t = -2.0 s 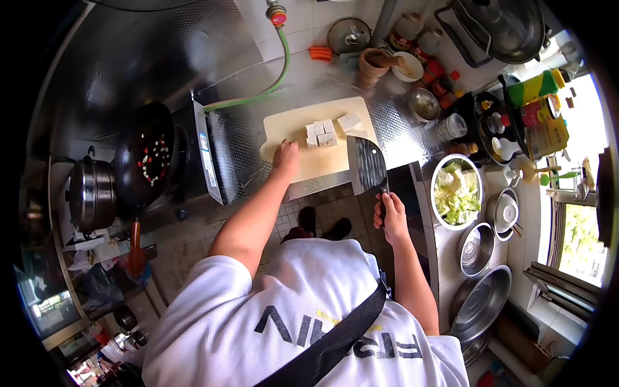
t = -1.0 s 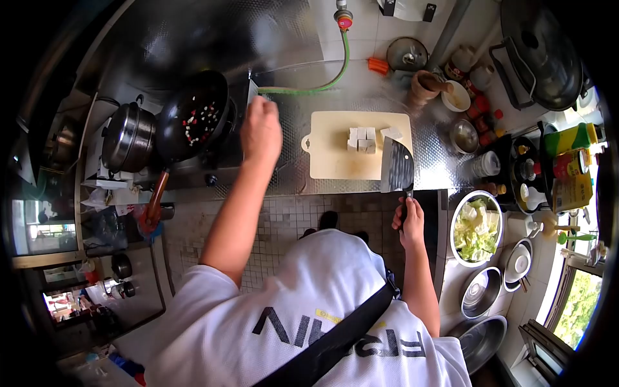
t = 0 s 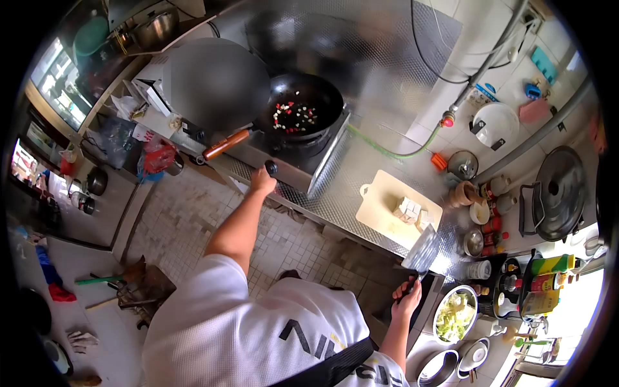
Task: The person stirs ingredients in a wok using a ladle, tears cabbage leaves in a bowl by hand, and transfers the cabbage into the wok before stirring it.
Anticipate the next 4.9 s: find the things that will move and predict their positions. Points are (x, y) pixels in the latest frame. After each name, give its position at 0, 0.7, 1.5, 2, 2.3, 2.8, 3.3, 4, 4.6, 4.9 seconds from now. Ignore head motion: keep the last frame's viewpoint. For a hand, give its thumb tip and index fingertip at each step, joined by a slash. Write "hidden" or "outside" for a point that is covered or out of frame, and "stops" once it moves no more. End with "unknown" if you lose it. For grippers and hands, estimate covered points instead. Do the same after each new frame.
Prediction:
black-handled cleaver: (420, 257) (381, 254) (387, 265) (408, 305) (430, 313) (447, 378) (449, 367) (455, 385) outside hidden
left hand: (270, 178)/(265, 167) (104, 35)/(98, 19) (133, 20)/(118, 9) (361, 242)/(365, 236) (381, 260)/(383, 256) (432, 318)/(434, 317) (454, 349)/(454, 350) (441, 365)/(441, 367) (440, 370)/(437, 367) outside
right hand: (420, 281)/(412, 279) (377, 278)/(370, 274) (378, 284)/(370, 282) (391, 325)/(385, 321) (413, 331)/(408, 328) (433, 380)/(431, 382) (433, 374)/(429, 375) outside outside unknown

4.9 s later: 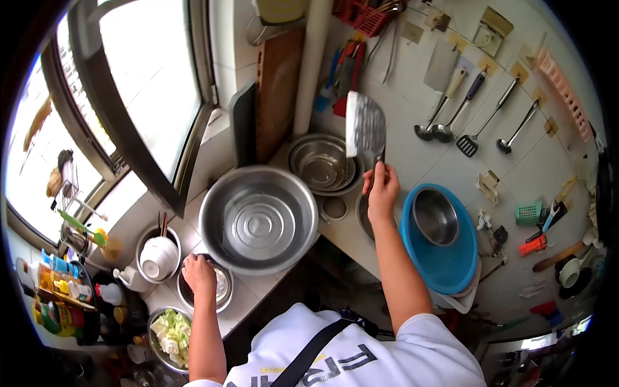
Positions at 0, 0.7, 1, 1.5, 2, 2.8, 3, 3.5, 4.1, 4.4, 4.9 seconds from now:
black-handled cleaver: (367, 131) (426, 37) (422, 38) (421, 35) (421, 39) (422, 44) (422, 44) (422, 44) (422, 44) (422, 44) hidden
steel ladle with purple handle: (458, 109) (458, 109) (458, 109) (458, 109) (458, 109) (457, 113) (457, 109) (465, 114) (373, 151) (304, 308) (271, 380)
left hand: (207, 262)/(204, 262) (284, 234)/(277, 220) (285, 237)/(279, 226) (283, 238)/(279, 239) (285, 236)/(282, 235) (293, 243)/(290, 242) (291, 247)/(291, 239) (317, 260)/(312, 251) (311, 318)/(314, 309) outside outside
right hand: (380, 162)/(373, 167) (432, 57)/(424, 60) (429, 58)/(421, 61) (428, 56)/(422, 59) (427, 59)/(420, 64) (467, 89)/(472, 98) (467, 87)/(476, 94) (479, 81)/(486, 88) (426, 153)/(420, 137) (394, 335)/(359, 341) outside

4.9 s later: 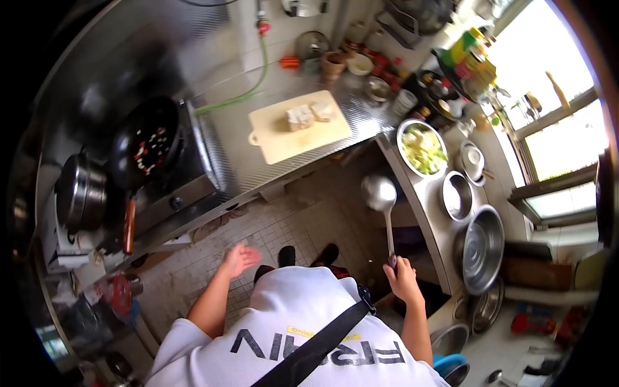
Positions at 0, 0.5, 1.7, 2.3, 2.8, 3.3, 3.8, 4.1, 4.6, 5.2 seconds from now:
steel ladle with purple handle: (387, 221) (309, 166) (135, 132) (137, 147) (136, 141) (148, 132) (152, 120) (152, 139) (149, 134) (143, 170)
left hand: (250, 257)/(245, 255) (302, 261)/(307, 238) (166, 276)/(162, 271) (155, 268)/(153, 264) (177, 267)/(175, 264) (188, 263)/(186, 261) (192, 263)/(190, 261) (192, 273)/(191, 270) (190, 287)/(189, 284) (213, 290)/(210, 288)
right hand: (388, 268)/(392, 261) (331, 202)/(333, 223) (145, 135)/(146, 129) (152, 145)/(152, 138) (150, 136)/(151, 129) (173, 125)/(167, 119) (174, 117)/(177, 111) (175, 131)/(178, 131) (166, 142)/(168, 133) (160, 165)/(161, 156)

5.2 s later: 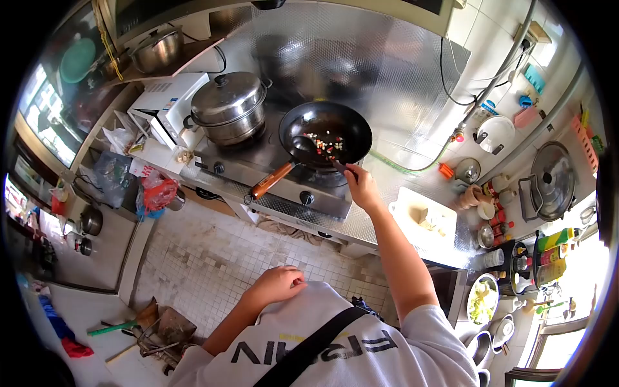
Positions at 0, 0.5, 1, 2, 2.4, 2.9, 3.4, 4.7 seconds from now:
steel ladle with purple handle: (324, 158) (346, 153) (353, 144) (336, 141) (338, 151) (340, 148) (352, 143) (339, 146)
left hand: (305, 287)/(300, 284) (329, 305)/(324, 302) (328, 296)/(324, 293) (298, 277)/(295, 274) (288, 250)/(287, 246) (277, 190)/(266, 179) (267, 177)/(261, 168) (269, 174)/(262, 168)
right hand: (348, 172)/(350, 165) (363, 169)/(363, 157) (374, 163)/(374, 154) (359, 155)/(359, 150) (366, 169)/(366, 161) (368, 164)/(368, 158) (365, 160)/(366, 151) (363, 166)/(364, 156)

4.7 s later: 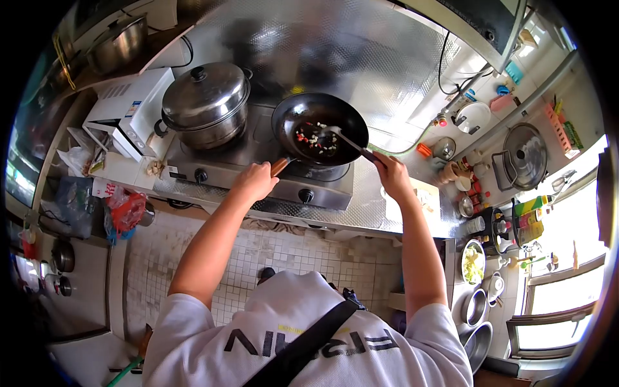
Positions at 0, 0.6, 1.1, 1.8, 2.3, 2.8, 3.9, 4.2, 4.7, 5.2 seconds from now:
steel ladle with purple handle: (350, 143) (339, 149) (340, 140) (364, 153) (350, 142) (350, 145) (374, 139) (372, 138) (370, 130) (371, 135)
left hand: (277, 180)/(265, 173) (282, 182)/(269, 176) (281, 181)/(268, 175) (281, 181)/(268, 176) (280, 181)/(268, 176) (279, 182)/(267, 178) (265, 168)/(264, 159) (260, 181)/(259, 169) (258, 179)/(258, 173) (261, 169)/(261, 160)
right hand: (377, 162)/(377, 153) (370, 163)/(367, 154) (367, 157)/(365, 147) (399, 164)/(395, 155) (377, 156)/(374, 147) (378, 159)/(375, 149) (402, 162)/(401, 153) (404, 164)/(401, 155) (404, 157)/(402, 148) (404, 164)/(402, 156)

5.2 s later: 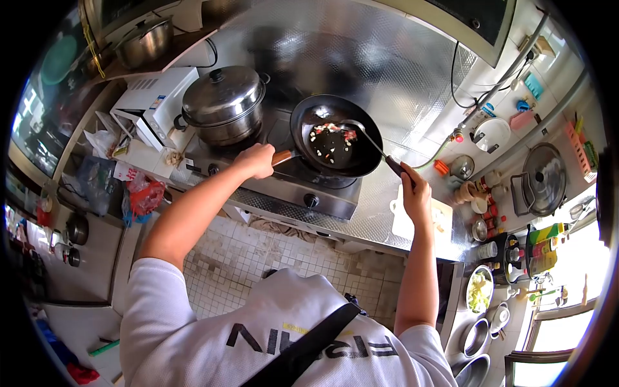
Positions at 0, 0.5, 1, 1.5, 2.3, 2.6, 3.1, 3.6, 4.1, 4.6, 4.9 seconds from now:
steel ladle with purple handle: (372, 143) (373, 146) (346, 159) (346, 152) (336, 136) (368, 155) (341, 141) (327, 138) (340, 143) (350, 148) (329, 131)
black wok with wooden handle: (337, 135) (332, 134) (330, 137) (326, 133) (327, 132) (329, 133) (329, 134) (326, 134) stops
left hand: (264, 168)/(265, 160) (270, 180)/(269, 173) (270, 180)/(268, 174) (267, 177)/(266, 168) (274, 180)/(271, 173) (277, 183)/(274, 176) (281, 183)/(273, 178) (283, 180)/(273, 175) (276, 173)/(267, 170) stops
right hand: (404, 174)/(404, 166) (405, 177)/(404, 168) (380, 176)/(378, 166) (376, 170)/(373, 160) (357, 153)/(356, 143) (400, 171)/(398, 163) (364, 157)/(363, 149) (351, 158)/(351, 149) (369, 160)/(367, 151) (381, 163)/(380, 155) (348, 144)/(347, 136)

